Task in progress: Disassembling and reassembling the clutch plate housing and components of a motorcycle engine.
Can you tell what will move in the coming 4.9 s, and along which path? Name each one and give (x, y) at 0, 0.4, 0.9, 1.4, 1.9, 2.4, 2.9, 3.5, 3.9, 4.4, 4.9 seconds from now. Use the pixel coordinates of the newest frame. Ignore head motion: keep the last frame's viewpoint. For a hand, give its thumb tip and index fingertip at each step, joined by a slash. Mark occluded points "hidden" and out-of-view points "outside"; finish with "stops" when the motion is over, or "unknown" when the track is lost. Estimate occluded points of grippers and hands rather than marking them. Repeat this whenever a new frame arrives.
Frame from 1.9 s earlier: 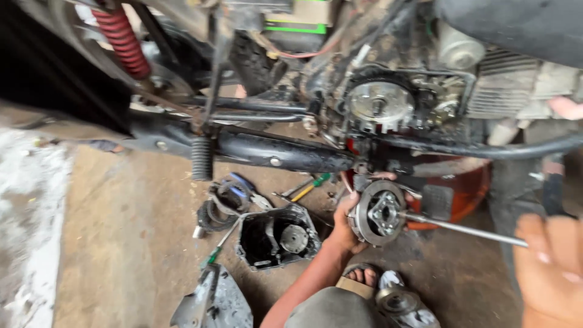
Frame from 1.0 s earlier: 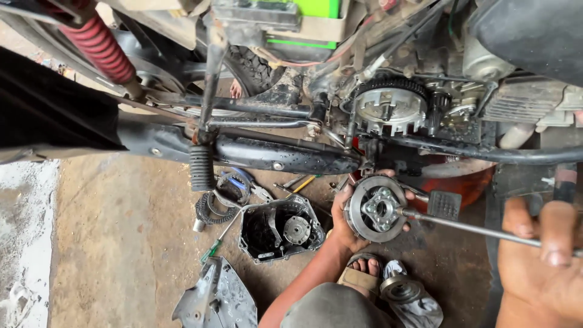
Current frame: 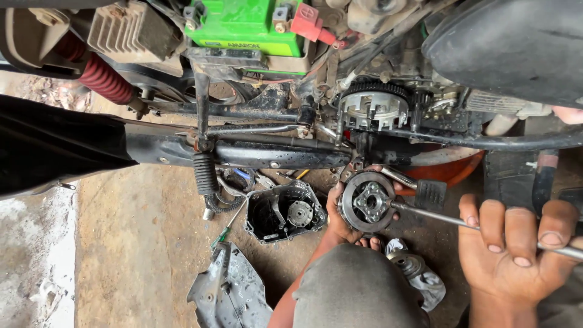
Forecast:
round metal clutch plate assembly: (369, 201) (371, 204) (372, 206) (374, 206) (376, 209) (375, 209) (375, 210) (378, 211) (378, 211) (376, 213) (370, 211)
T-handle socket wrench: (487, 230) (479, 240) (479, 239) (481, 247) (470, 254) (468, 255) (467, 251) (462, 228) (458, 226) (465, 252) hidden
left hand: (336, 180)/(380, 169) (336, 180)/(382, 171) (338, 182)/(383, 176) (343, 183)/(387, 179) (345, 184)/(389, 179) (344, 184)/(388, 177) (343, 184)/(388, 177) (345, 185)/(390, 178) (345, 185)/(391, 177) (344, 187)/(392, 178) (338, 185)/(386, 174)
right hand: outside/(541, 250) (579, 291)/(540, 271) (577, 284)/(555, 279) (580, 282)/(569, 306) (574, 283)/(559, 303) (566, 282)/(555, 293) (578, 283)/(563, 309) (559, 256)/(548, 275) (568, 256)/(549, 251) (578, 252)/(558, 271) unknown

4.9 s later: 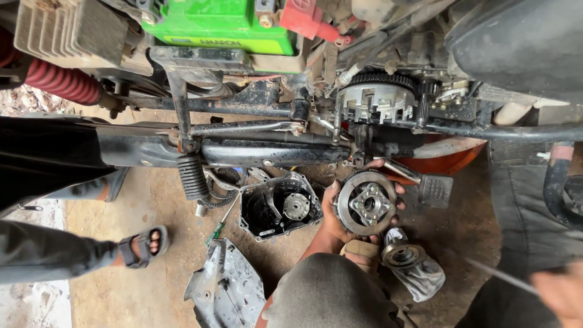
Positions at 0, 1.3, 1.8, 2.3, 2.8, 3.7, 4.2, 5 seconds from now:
left hand: (332, 178)/(382, 163) (342, 184)/(383, 172) (339, 177)/(380, 162) (344, 179)/(382, 163) (351, 187)/(388, 170) (352, 186)/(383, 176) (351, 185)/(383, 174) (348, 183)/(380, 177)

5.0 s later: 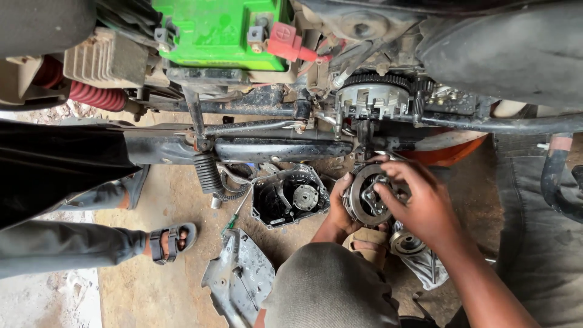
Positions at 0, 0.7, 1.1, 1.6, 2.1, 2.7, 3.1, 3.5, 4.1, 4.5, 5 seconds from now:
small steel clutch bolt: (378, 181) (377, 181) (376, 180) (375, 181) (375, 179) (413, 180) hidden hidden hidden hidden hidden
left hand: (347, 175)/(380, 169) (344, 174)/(377, 170) (344, 173)/(378, 168) (342, 174)/(379, 162) (343, 173)/(377, 167) (340, 172)/(379, 158) (342, 174)/(379, 161) (342, 175)/(379, 160) (339, 175)/(376, 159) stops
right hand: (381, 190)/(380, 177) (378, 186)/(379, 173) (377, 189)/(379, 178) (375, 188)/(377, 174) (376, 188)/(380, 174) (417, 179)/(411, 176) (388, 199)/(394, 200) (387, 200)/(392, 192) (385, 205)/(386, 196) (387, 200)/(386, 186) (382, 197)/(389, 185)

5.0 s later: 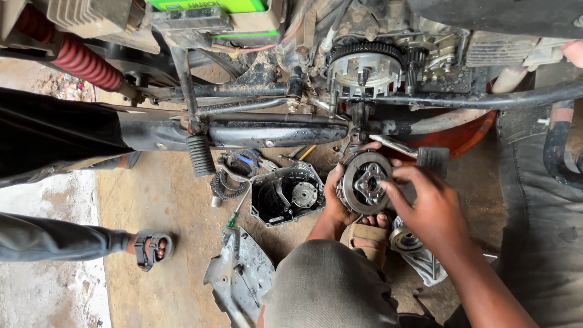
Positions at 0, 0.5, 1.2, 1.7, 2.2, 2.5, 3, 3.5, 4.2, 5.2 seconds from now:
round metal clutch plate assembly: (366, 183) (368, 185) (370, 185) (367, 182) (369, 182) (366, 183) (369, 185) (376, 195) (368, 190) (378, 184)
left hand: (336, 165)/(376, 148) (339, 164)/(380, 147) (338, 162)/(380, 148) (335, 159)/(376, 147) (338, 160)/(379, 148) (333, 158)/(376, 151) (335, 160)/(382, 151) (341, 175)/(379, 173) (336, 165)/(381, 158) (347, 163)/(384, 156)
right hand: (384, 189)/(392, 176) (388, 191)/(397, 181) (390, 191)/(395, 183) (385, 186)/(392, 173) (388, 188)/(392, 181) (389, 182)/(389, 174) (421, 217)/(424, 219) (411, 205)/(407, 211) (415, 204)/(421, 200) (381, 208)/(391, 200)

